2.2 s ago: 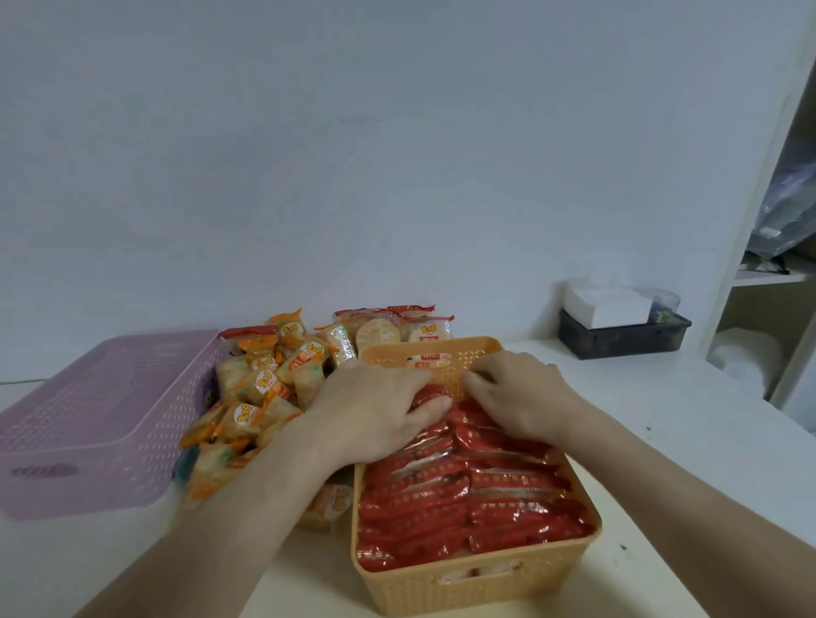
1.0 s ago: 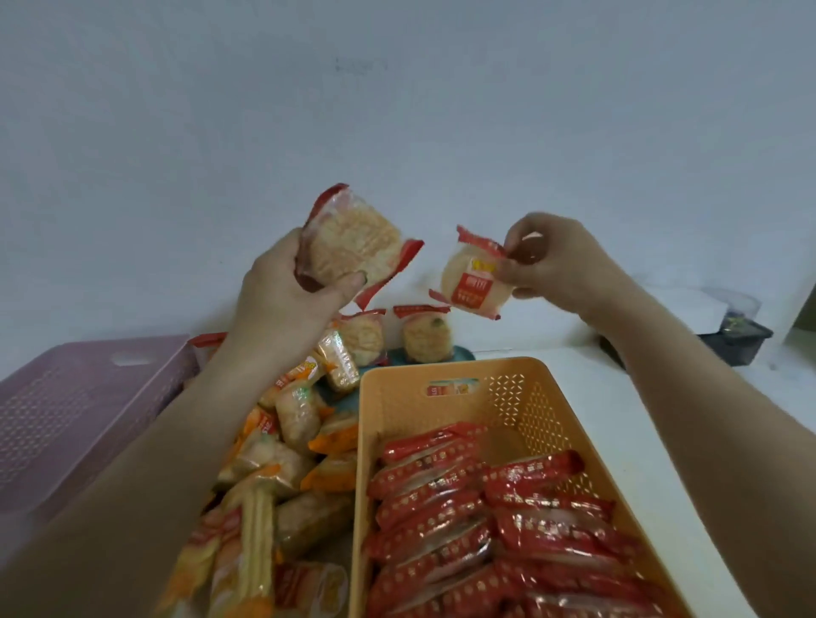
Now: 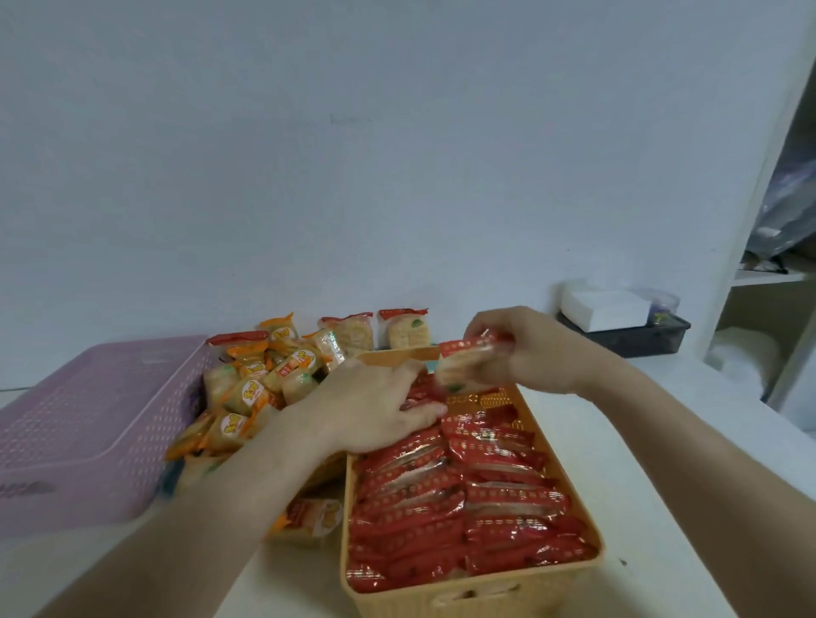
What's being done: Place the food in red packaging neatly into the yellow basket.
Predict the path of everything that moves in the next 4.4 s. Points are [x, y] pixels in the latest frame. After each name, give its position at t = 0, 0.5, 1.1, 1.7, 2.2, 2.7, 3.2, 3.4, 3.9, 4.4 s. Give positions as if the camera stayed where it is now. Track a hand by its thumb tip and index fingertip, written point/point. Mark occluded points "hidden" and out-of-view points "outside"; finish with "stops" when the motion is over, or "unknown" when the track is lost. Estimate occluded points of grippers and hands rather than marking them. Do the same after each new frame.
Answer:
red-edged round rice cracker packet: [423, 386] [416, 394] [415, 392] [394, 399] [394, 399] [394, 399] [394, 399] [394, 399] hidden hidden
red-edged round rice cracker packet: [469, 363] [459, 399] [457, 417] [480, 418] [480, 418] [480, 418] [480, 418] [480, 418] hidden hidden
red-edged round rice cracker packet: [348, 333] [348, 333] [348, 333] [348, 333] [358, 336] [344, 264] [382, 288] [402, 314] [454, 350] [419, 381]
red-edged round rice cracker packet: [405, 329] [405, 329] [405, 329] [405, 329] [402, 332] [419, 269] [437, 355] [461, 377] [469, 386] hidden
left hand: [448, 404]/[430, 361] [436, 394]/[440, 390] [440, 400]/[424, 387] [402, 329]/[411, 334] [349, 338]/[347, 317] [323, 259]/[329, 261] [364, 286]/[377, 262] [389, 307]/[396, 278] [458, 359]/[451, 318] [437, 384]/[412, 396]
right hand: [468, 373]/[464, 358] [459, 399]/[477, 409] [429, 385]/[484, 425] [467, 302]/[457, 324] [406, 335]/[405, 308] [437, 283]/[431, 251] [432, 349]/[431, 332] [454, 380]/[460, 378] [445, 357]/[434, 321] [434, 375]/[433, 382]

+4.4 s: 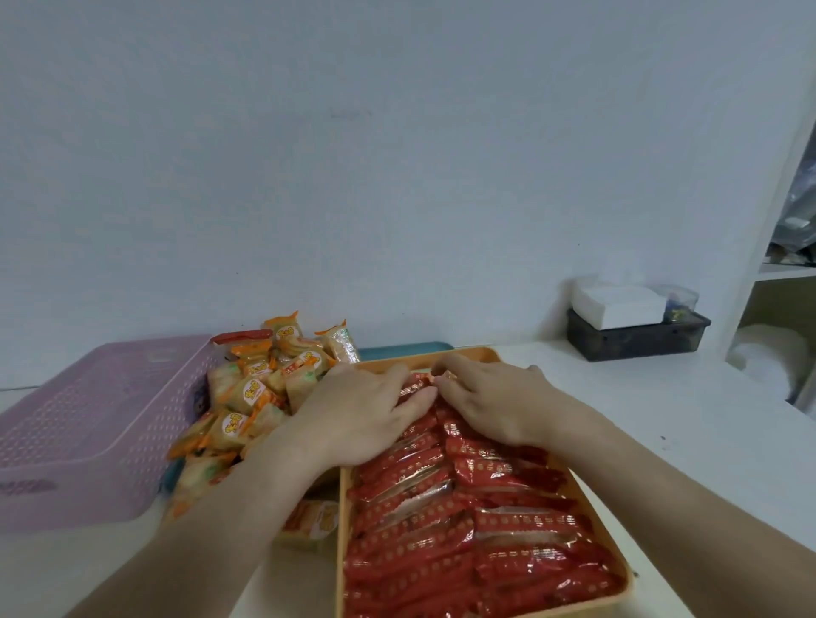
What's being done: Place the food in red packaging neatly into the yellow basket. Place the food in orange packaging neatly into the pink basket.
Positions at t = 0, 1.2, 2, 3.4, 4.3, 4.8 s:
yellow plastic basket: [469, 491] [528, 506] [349, 524] stops
red-edged round rice cracker packet: [241, 339] [241, 339] [241, 339] hidden [245, 333] [286, 295]
bunch of orange snack packets: [249, 491] [249, 491] [260, 475] [169, 263] [89, 422] [89, 422]
left hand: [437, 384]/[413, 396] [412, 431]/[457, 415] [252, 523]/[232, 422] [123, 271]/[94, 219] [203, 349]/[218, 348] [243, 267]/[266, 256]
right hand: [434, 374]/[434, 382] [483, 408]/[474, 400] [311, 530]/[284, 427] [133, 302]/[153, 259] [292, 381]/[292, 334] [303, 271]/[291, 260]

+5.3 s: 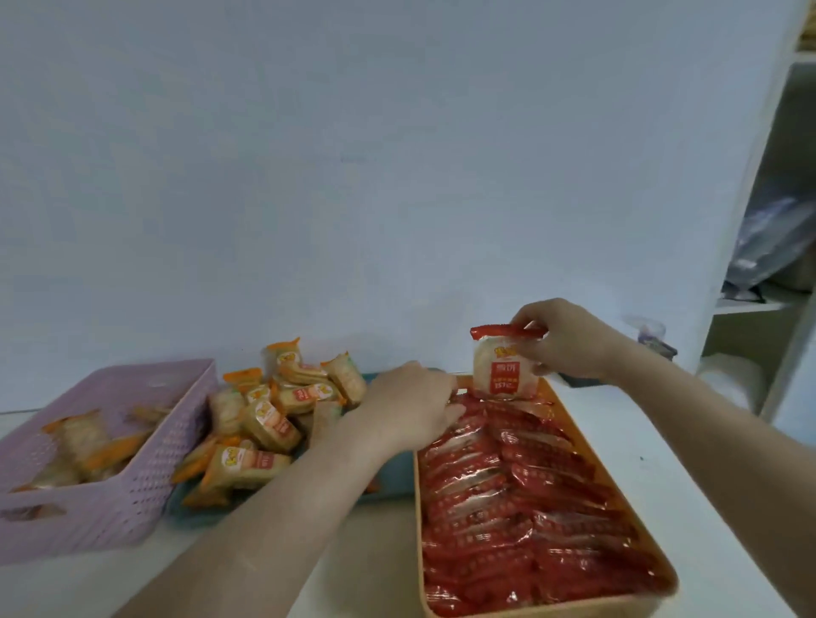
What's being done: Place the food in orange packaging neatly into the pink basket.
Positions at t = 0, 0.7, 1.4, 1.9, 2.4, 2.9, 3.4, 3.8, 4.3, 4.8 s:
yellow plastic basket: [529, 503] [529, 503] [563, 504] [545, 496] [545, 496] [545, 496] [545, 496] [545, 496] [545, 496] [552, 502]
red-edged round rice cracker packet: [505, 363] [505, 397] hidden hidden hidden hidden hidden hidden hidden hidden
red-edged round rice cracker packet: [372, 431] [372, 431] [372, 431] [372, 431] [372, 431] [405, 353] [455, 352] [458, 389] [478, 402] [463, 400]
left hand: [467, 401]/[453, 405] [455, 405]/[459, 405] [441, 396]/[450, 373] [300, 458]/[277, 409] [381, 426]/[384, 421] [399, 339]/[403, 328] [461, 401]/[460, 397] [469, 394]/[468, 397] [488, 422]/[466, 405] [470, 464]/[460, 403]
right hand: [522, 340]/[508, 335] [518, 386]/[503, 385] [473, 379]/[461, 373] [316, 430]/[338, 399] [386, 369]/[389, 367] [407, 355]/[398, 333] [457, 354]/[459, 339] [453, 392]/[445, 390] [483, 387]/[494, 392] [493, 377]/[495, 378]

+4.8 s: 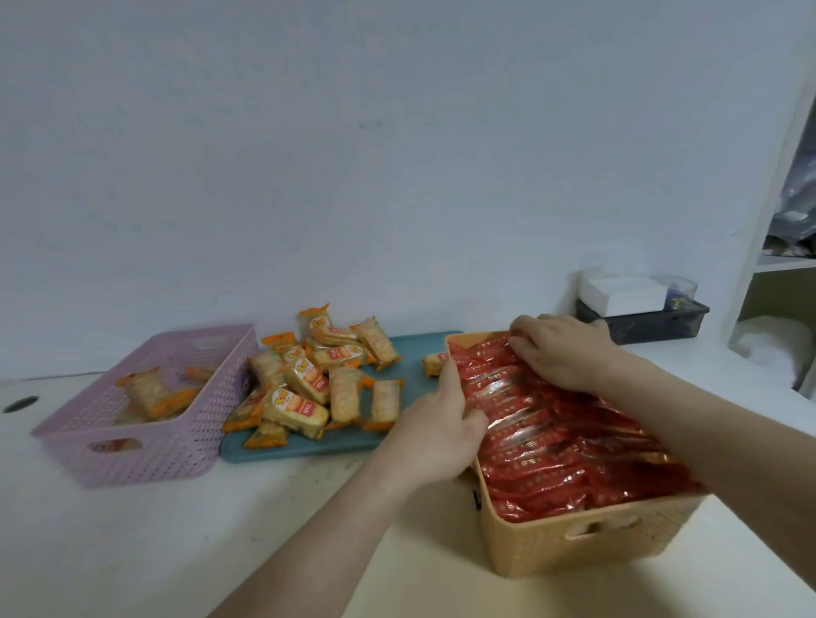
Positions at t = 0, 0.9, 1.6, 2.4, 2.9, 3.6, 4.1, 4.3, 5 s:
yellow plastic basket: [567, 449] [569, 372] [565, 344] stops
pink plastic basket: [150, 404] [150, 404] [150, 404] [150, 404] [150, 404] [146, 331] [345, 408] [362, 412] [362, 412]
bunch of orange snack packets: [321, 395] [321, 395] [321, 395] [313, 339] [160, 363] [143, 332] [355, 403] [380, 398] [380, 398]
orange rice cracker packet: hidden hidden hidden hidden hidden [167, 353] [381, 427] [388, 429] [382, 409]
orange rice cracker packet: hidden hidden hidden hidden hidden hidden hidden [420, 389] [448, 398]
left hand: [484, 407]/[475, 354] [522, 347]/[528, 336] [402, 373]/[404, 345] [337, 353]/[321, 333] [169, 358]/[180, 349] [73, 335]/[84, 328] [306, 399]/[307, 380] [343, 393]/[330, 381] [395, 417]/[376, 372]
right hand: [509, 331]/[512, 335] [531, 383]/[528, 376] [469, 352]/[480, 338] [327, 330]/[319, 333] [149, 289]/[206, 302] [182, 310]/[185, 299] [399, 384]/[413, 390] [418, 407]/[428, 409] [432, 387]/[446, 393]

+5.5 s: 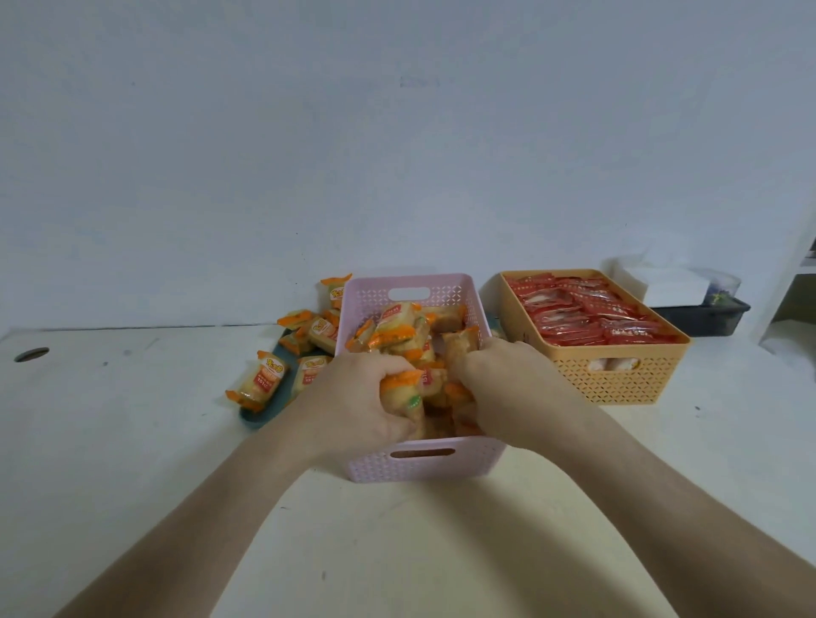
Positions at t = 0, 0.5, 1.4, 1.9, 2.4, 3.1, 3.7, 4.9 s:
orange rice cracker packet: [403, 398] [432, 415] [451, 416] [447, 420] [454, 431] [414, 447] stops
orange rice cracker packet: [462, 398] [471, 406] hidden hidden hidden [479, 429] stops
orange rice cracker packet: hidden hidden [412, 389] [397, 417] [407, 434] [349, 456] stops
orange rice cracker packet: hidden hidden hidden hidden hidden [436, 372] [477, 388] [398, 419]
orange rice cracker packet: hidden hidden hidden hidden hidden hidden [391, 342] [366, 344]
left hand: [420, 420]/[426, 398] [436, 439]/[446, 411] [406, 409]/[435, 355] [383, 416]/[420, 403] [457, 439]/[425, 455] [426, 387]/[378, 389] [420, 411]/[431, 362] [368, 354]/[372, 322]
right hand: [469, 382]/[457, 381] [439, 410]/[463, 414] [447, 413]/[435, 396] [439, 425]/[442, 414] [441, 385]/[445, 387] [443, 383]/[451, 367] [469, 396]/[455, 376] [402, 405]/[395, 406]

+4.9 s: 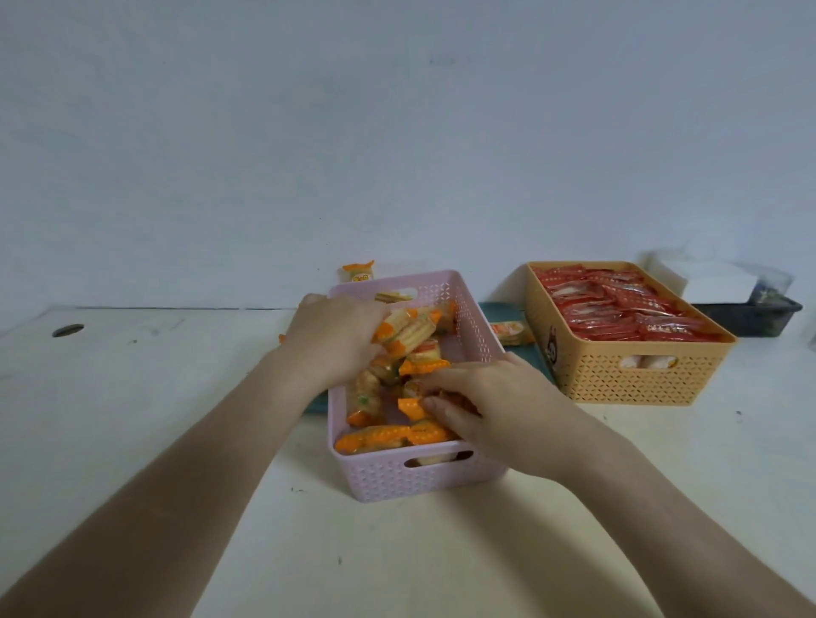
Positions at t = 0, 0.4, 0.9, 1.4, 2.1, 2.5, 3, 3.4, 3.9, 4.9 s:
orange rice cracker packet: [418, 408] [420, 404] [426, 409] [434, 413] stops
orange rice cracker packet: [386, 331] [376, 374] [374, 398] [373, 422] stops
orange rice cracker packet: hidden hidden [364, 346] [377, 330] [395, 310] [416, 367] [405, 366] [397, 365] [385, 364] [374, 403]
orange rice cracker packet: [414, 331] [414, 331] [414, 331] [416, 337] [469, 331] [448, 379] [439, 384] [432, 387] [437, 385] [434, 391]
left hand: [388, 341]/[393, 309] [367, 380]/[392, 352] [408, 391]/[383, 418] [400, 364]/[390, 337] [370, 282]/[369, 305] [439, 373]/[445, 380] [432, 383]/[433, 401] [428, 373]/[450, 366] [392, 402]/[401, 350] [395, 380]/[380, 376]
right hand: [423, 394]/[415, 395] [429, 388]/[422, 387] [434, 387]/[416, 381] [436, 335]/[433, 339] [465, 303]/[445, 297] [465, 351]/[478, 371] [427, 349]/[440, 357] [438, 366]/[439, 375] [440, 369]/[440, 373] [398, 349]/[382, 311]

